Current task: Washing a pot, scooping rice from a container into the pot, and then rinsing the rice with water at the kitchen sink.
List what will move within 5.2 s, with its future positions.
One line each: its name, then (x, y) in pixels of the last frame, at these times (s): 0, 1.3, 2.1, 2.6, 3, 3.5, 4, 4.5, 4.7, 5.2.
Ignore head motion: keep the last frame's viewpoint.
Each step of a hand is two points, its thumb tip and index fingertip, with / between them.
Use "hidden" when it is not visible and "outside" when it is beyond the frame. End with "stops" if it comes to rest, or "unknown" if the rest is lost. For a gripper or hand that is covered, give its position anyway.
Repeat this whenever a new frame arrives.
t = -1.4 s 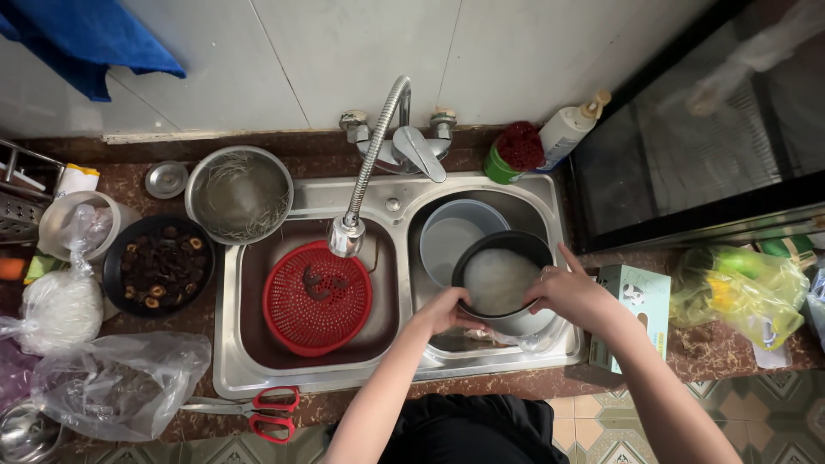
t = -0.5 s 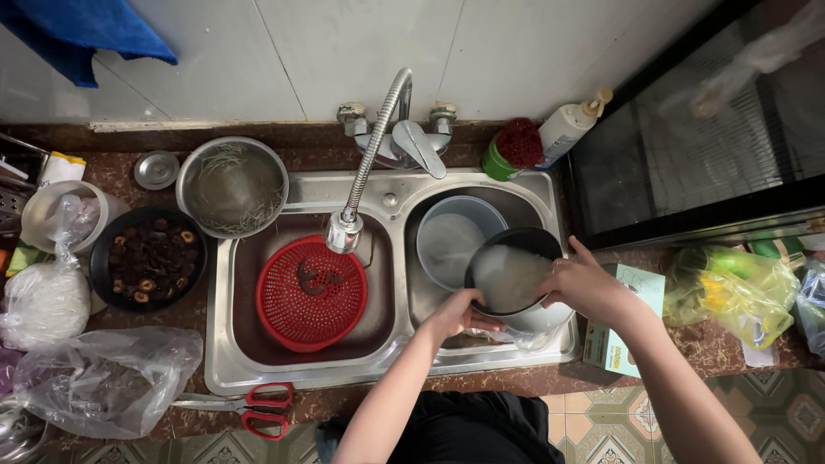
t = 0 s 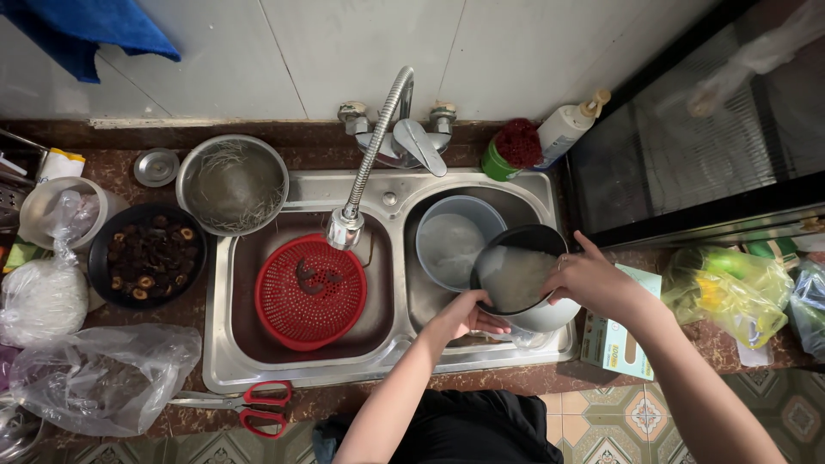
dark inner pot with rice: (523, 276) (538, 276) (542, 275) (543, 275) (542, 275) (448, 263) (348, 263) (374, 276) (375, 275) (384, 251)
chrome faucet lever: (419, 146) (419, 146) (419, 146) (419, 146) (419, 146) (419, 146) (415, 128) stops
left hand: (487, 299)/(497, 307) (499, 299)/(507, 310) (502, 300)/(515, 313) (505, 301)/(521, 317) (502, 299)/(521, 314) (418, 288)/(414, 281) (324, 299)/(318, 273) (349, 311)/(345, 285) (351, 310)/(347, 281) (357, 281)/(355, 256)
right hand: (553, 302)/(542, 295) (567, 301)/(553, 297) (566, 299)/(554, 294) (563, 296)/(549, 292) (559, 295)/(546, 294) (495, 242)/(483, 218) (437, 139)/(437, 142) stops

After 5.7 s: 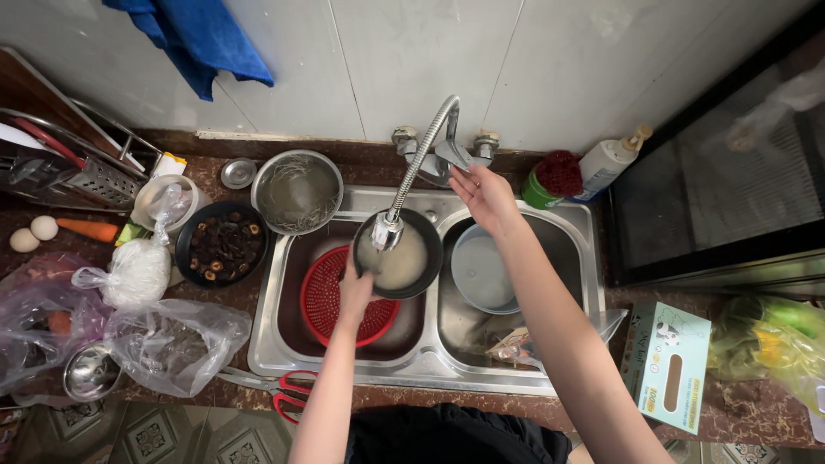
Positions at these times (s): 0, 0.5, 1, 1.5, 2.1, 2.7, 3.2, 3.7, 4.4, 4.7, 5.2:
dark inner pot with rice: (398, 254) (384, 290) (453, 297) (464, 303) (465, 303) (465, 297) (472, 299) (461, 299) (446, 293) (428, 288) (394, 274)
left hand: (371, 272)/(353, 241) (357, 313)/(353, 288) (416, 320)/(415, 288) (423, 316)/(425, 292) (422, 314)/(424, 287) (424, 312)/(426, 302) (429, 316)/(432, 286) (419, 315)/(426, 292) (410, 313)/(410, 282) (394, 305)/(394, 278) (366, 297)/(363, 270)
right hand: (472, 166)/(467, 168) (480, 198)/(479, 191) (436, 320)/(434, 317) (464, 312)/(462, 306) (460, 334)/(458, 331) (473, 326)/(469, 320) (465, 308)/(466, 306) (475, 325)/(471, 325) (511, 307)/(497, 282) (501, 214)/(488, 208) (477, 161)/(470, 160)

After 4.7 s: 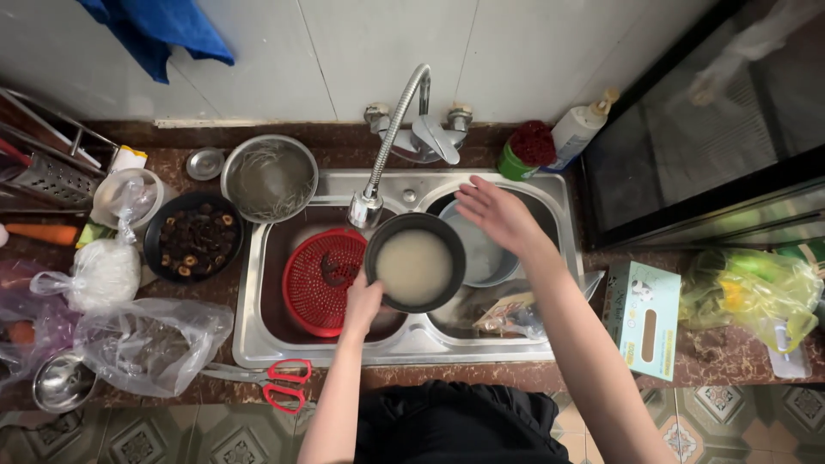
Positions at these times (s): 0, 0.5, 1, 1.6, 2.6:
dark inner pot with rice: (415, 263) (380, 252) (387, 265) (430, 279) (244, 311)
left hand: (383, 282)/(381, 256) (354, 277)/(349, 251) (356, 288)/(350, 262) (391, 293)/(392, 267) (206, 357)/(214, 329)
right hand: (483, 183)/(470, 178) (455, 131)/(448, 131) (434, 215)/(437, 204) (455, 277)/(440, 283) (385, 335)/(374, 288)

